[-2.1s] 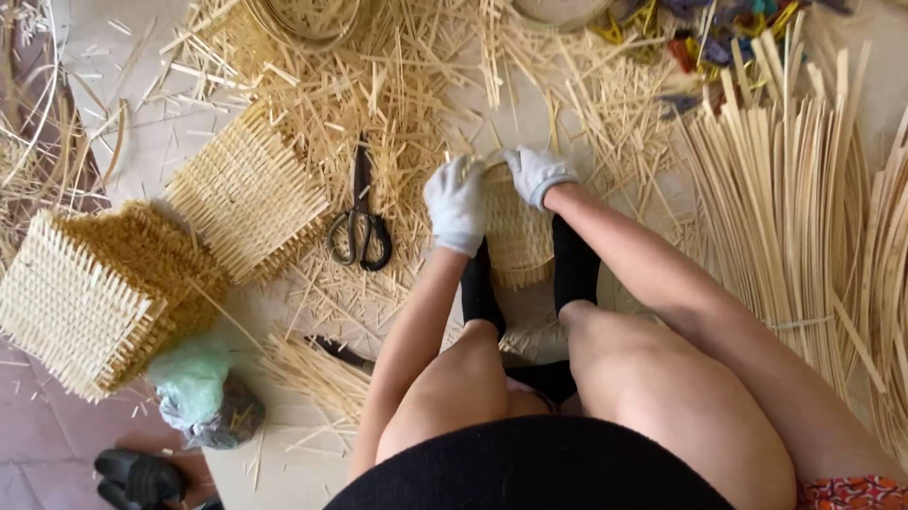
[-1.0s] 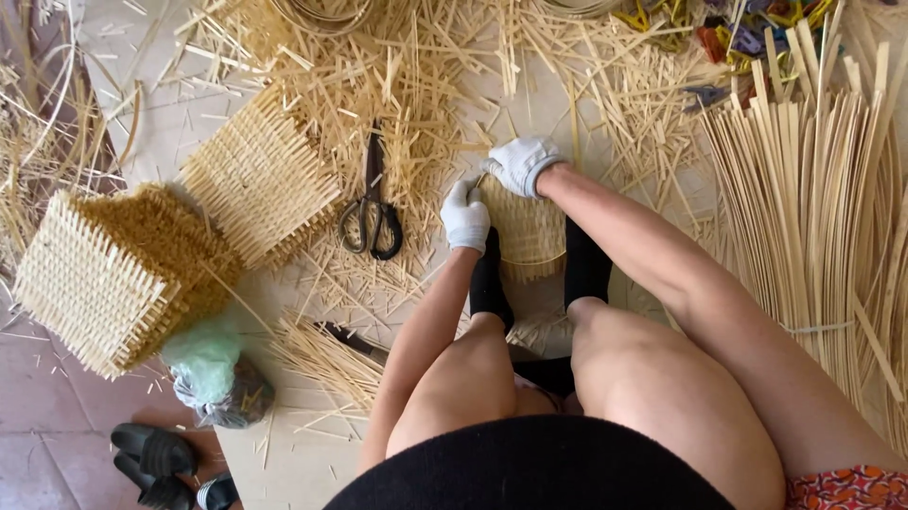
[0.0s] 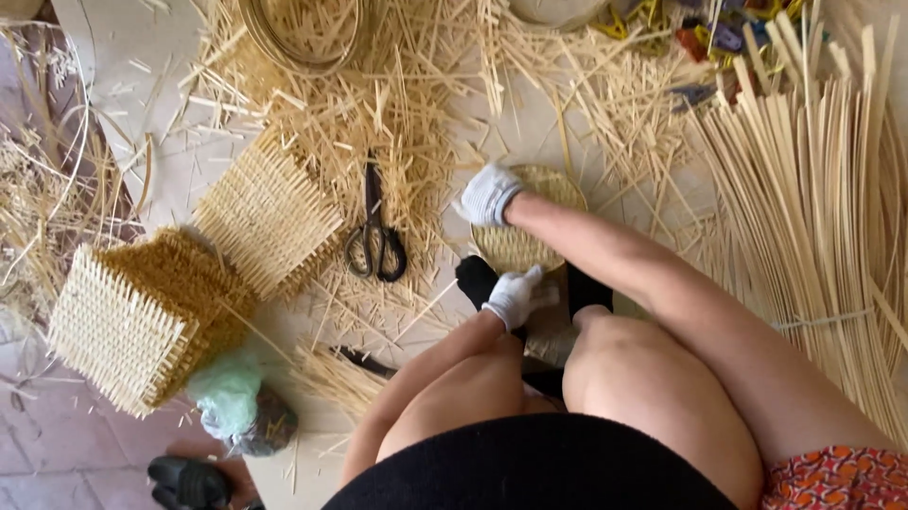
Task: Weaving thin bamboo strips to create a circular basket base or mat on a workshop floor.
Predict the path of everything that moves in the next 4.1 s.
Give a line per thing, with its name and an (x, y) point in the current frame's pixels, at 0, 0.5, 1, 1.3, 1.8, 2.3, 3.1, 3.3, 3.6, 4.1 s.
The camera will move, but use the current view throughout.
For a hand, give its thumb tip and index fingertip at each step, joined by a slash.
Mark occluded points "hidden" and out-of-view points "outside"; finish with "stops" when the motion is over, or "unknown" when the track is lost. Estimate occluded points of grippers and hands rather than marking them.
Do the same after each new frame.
round woven bamboo base: (529, 221) (534, 201) (527, 224) (529, 223) (522, 236) (524, 233) (527, 223) (506, 176) (519, 205) (528, 198)
left hand: (538, 268)/(546, 275) (487, 182)/(485, 185) (498, 197)/(470, 169) (487, 196)/(487, 188) (489, 194)/(488, 176) (486, 196)/(489, 186) (473, 223)/(460, 209) (475, 234)/(463, 219) (475, 222)/(480, 192) (497, 209)/(497, 199)
right hand: (456, 209)/(490, 210) (577, 163)/(589, 159) (527, 183)/(521, 172) (532, 166)/(526, 163) (513, 180)/(523, 173) (514, 170)/(526, 174) (546, 152)/(553, 166) (573, 136)/(564, 144) (530, 215)/(529, 186) (540, 200)/(541, 185)

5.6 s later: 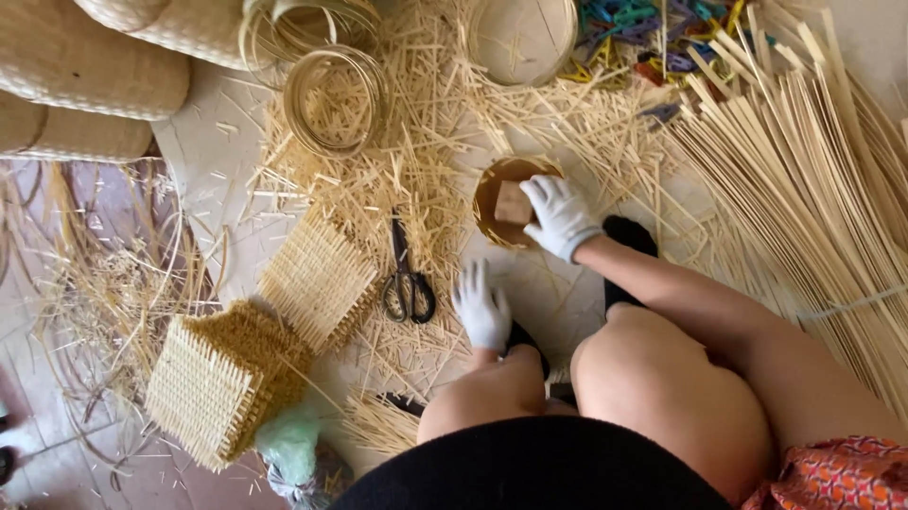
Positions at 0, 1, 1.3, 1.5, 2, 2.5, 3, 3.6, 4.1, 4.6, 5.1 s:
round woven bamboo base: (519, 204) (468, 153) (515, 183) (504, 201) (548, 177) (546, 193) (494, 205) (504, 198) (516, 184) (517, 174) (513, 182)
wooden disc with block handle: (518, 203) (486, 159) (513, 184) (502, 199) (544, 176) (535, 182) (481, 196) (488, 200) (494, 198) (494, 185) (495, 181)
black scissors: (404, 272) (404, 272) (404, 272) (404, 272) (411, 270) (411, 303) (471, 289) (498, 269) stops
left hand: (497, 284)/(479, 259) (488, 301)/(479, 287) (480, 297)/(473, 284) (436, 299)/(423, 289) (428, 297)/(409, 290) (422, 310)/(427, 327) (484, 311)/(476, 307) (498, 281)/(489, 275) (491, 298)/(486, 292) (500, 294)/(487, 290) (502, 288)/(494, 285)
right hand: (524, 229)/(528, 185) (487, 189)/(492, 142) (498, 210)/(494, 152) (496, 222)/(491, 167) (607, 216)/(572, 187) (580, 197)/(577, 183) (511, 189)/(484, 176) (523, 201)/(493, 193) (528, 209)/(506, 148) (532, 194)/(506, 151) (519, 208)/(492, 147)

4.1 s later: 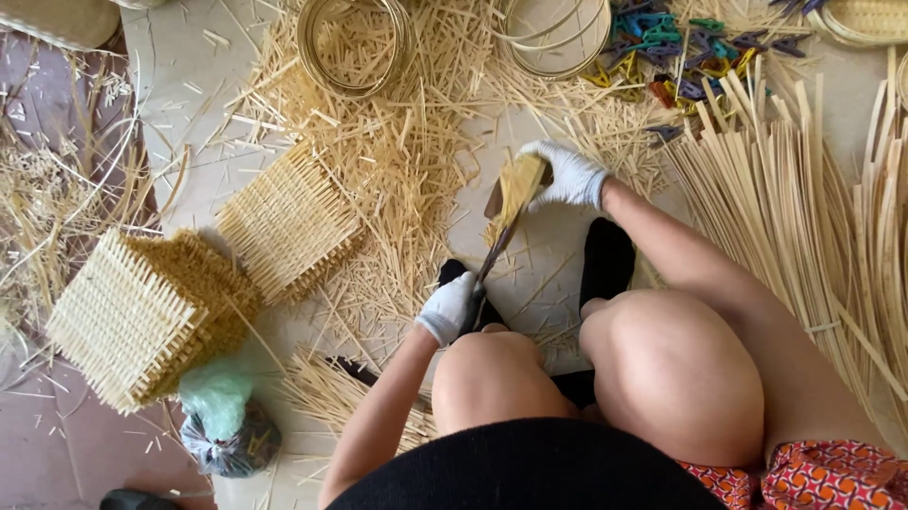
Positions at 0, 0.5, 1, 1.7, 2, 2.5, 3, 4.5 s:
round woven bamboo base: (519, 187) (525, 177) (522, 183) (530, 195) (522, 215) (525, 200) (528, 200) (532, 194)
wooden disc with block handle: (497, 197) (501, 183) (505, 179) (511, 185) (508, 195) (507, 194) (508, 193) (516, 183)
black scissors: (484, 272) (483, 269) (491, 266) (493, 269) (495, 272) (502, 264) stops
left hand: (476, 295)/(472, 289) (487, 291)/(473, 287) (490, 286)/(481, 283) (486, 299)/(482, 290) (483, 296)/(480, 286) (490, 275)/(492, 284) (498, 289)/(493, 277) (496, 290)/(487, 279)
right hand: (527, 213)/(516, 152) (535, 199)/(518, 153) (522, 209)/(508, 146) (530, 210)/(517, 147) (537, 221)/(525, 178) (536, 209)/(517, 173) (532, 213)/(512, 167) (535, 214)/(523, 161)

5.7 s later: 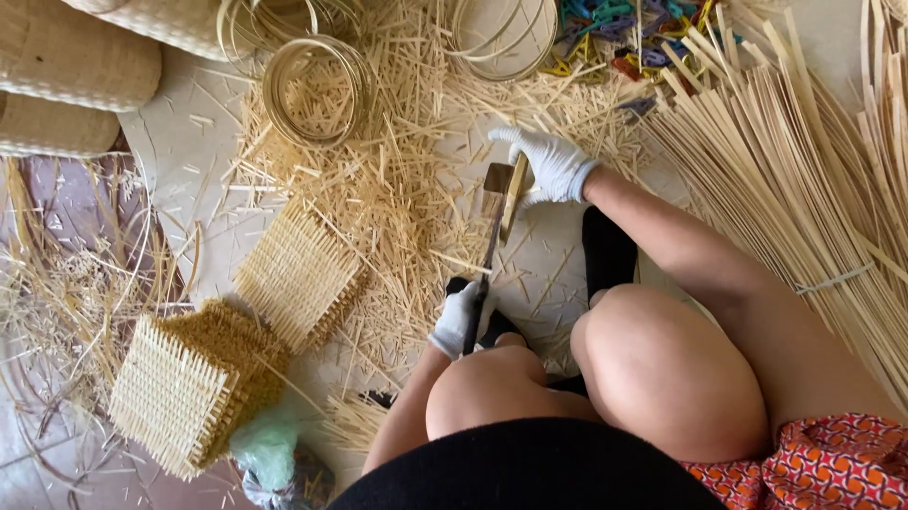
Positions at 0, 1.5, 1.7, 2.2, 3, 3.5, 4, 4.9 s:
round woven bamboo base: (515, 195) (545, 195) (536, 159) (518, 147) (508, 246) stops
wooden disc with block handle: (501, 186) (538, 176) (535, 143) (514, 144) (501, 236) (501, 234) (503, 238) (368, 188)
black scissors: (485, 269) (478, 312) (497, 322) (401, 266) (416, 262) stops
left hand: (494, 300)/(487, 296) (477, 327)/(456, 327) (485, 335)/(476, 327) (413, 278)/(396, 291) (468, 215)/(473, 216) (467, 217)/(477, 220) (474, 222)/(475, 216) (404, 208)/(387, 187)
right hand: (518, 213)/(489, 138) (559, 148)/(556, 137) (585, 135)/(572, 126) (565, 157)/(546, 116) (507, 200)/(507, 203) (507, 197)/(515, 210) (508, 198)/(508, 200) (510, 201)/(514, 200)

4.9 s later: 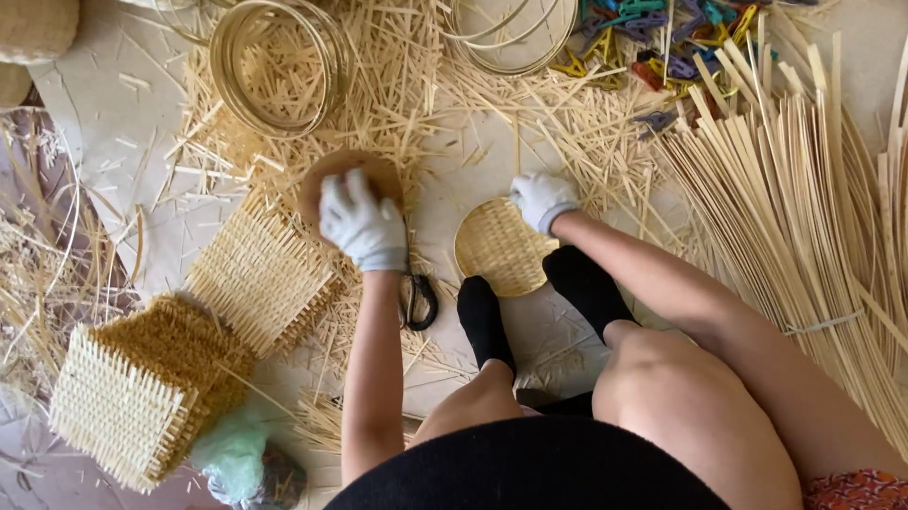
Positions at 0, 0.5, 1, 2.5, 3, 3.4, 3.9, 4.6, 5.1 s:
round woven bamboo base: (506, 246) (503, 244) (499, 234) (509, 239) (490, 212) (499, 225) (511, 243) (510, 246) (508, 250)
long thin bamboo strip: hidden hidden hidden hidden hidden hidden (551, 113) (559, 140) (565, 152)
left hand: (389, 204)/(369, 179) (459, 227)/(456, 225) (448, 217)/(444, 211) (463, 212)/(459, 207) (446, 222)/(438, 222) (455, 228)/(445, 224) (459, 232)/(455, 224) (461, 240)/(458, 220) (472, 229)/(467, 212)
right hand: (511, 198)/(514, 197) (471, 205)/(481, 199) (537, 206)/(550, 207) (499, 189)/(500, 184) (679, 124)/(677, 121) (752, 63)/(763, 54) (507, 160)/(502, 157) (496, 199)/(496, 198) (494, 200)/(496, 199)

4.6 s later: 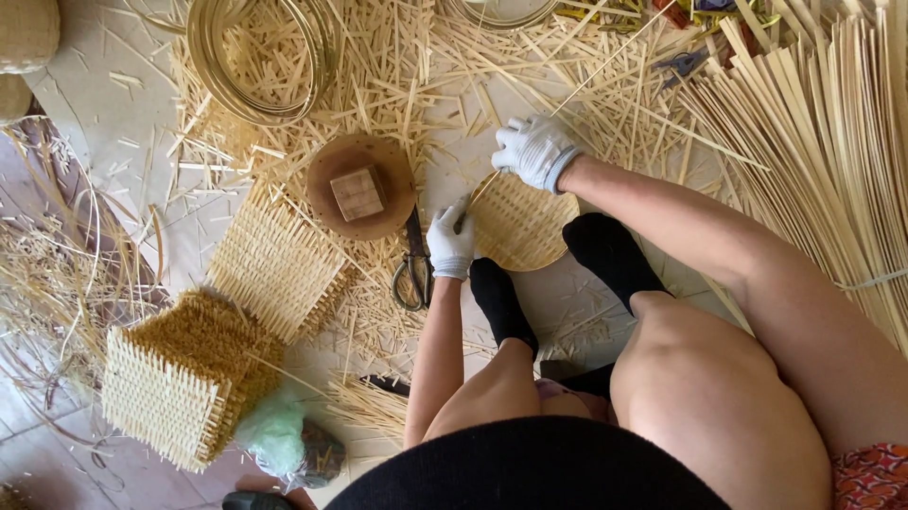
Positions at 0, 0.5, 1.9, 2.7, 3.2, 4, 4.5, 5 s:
round woven bamboo base: (521, 220) (518, 224) (522, 218) (513, 226) (531, 190) (522, 206) stops
long thin bamboo strip: (567, 101) (574, 113) (632, 177) (561, 160) (557, 154) (550, 144) (588, 146) (535, 158)
red clothespin: hidden hidden hidden (486, 177) (477, 210) (485, 251) (505, 267) (524, 263)
left hand: (469, 216)/(465, 196) (480, 204)/(473, 188) (480, 192)/(476, 184) (478, 193)/(473, 181) (461, 210)/(464, 206) (477, 219)/(470, 218) (476, 219)/(465, 214) (468, 200)/(468, 189)
right hand: (502, 172)/(502, 170) (501, 172)/(502, 171) outside/(655, 7) (489, 183)/(485, 171) (489, 154)/(491, 153) (514, 162)/(523, 148) (503, 174)/(498, 171) (486, 171)/(497, 158)

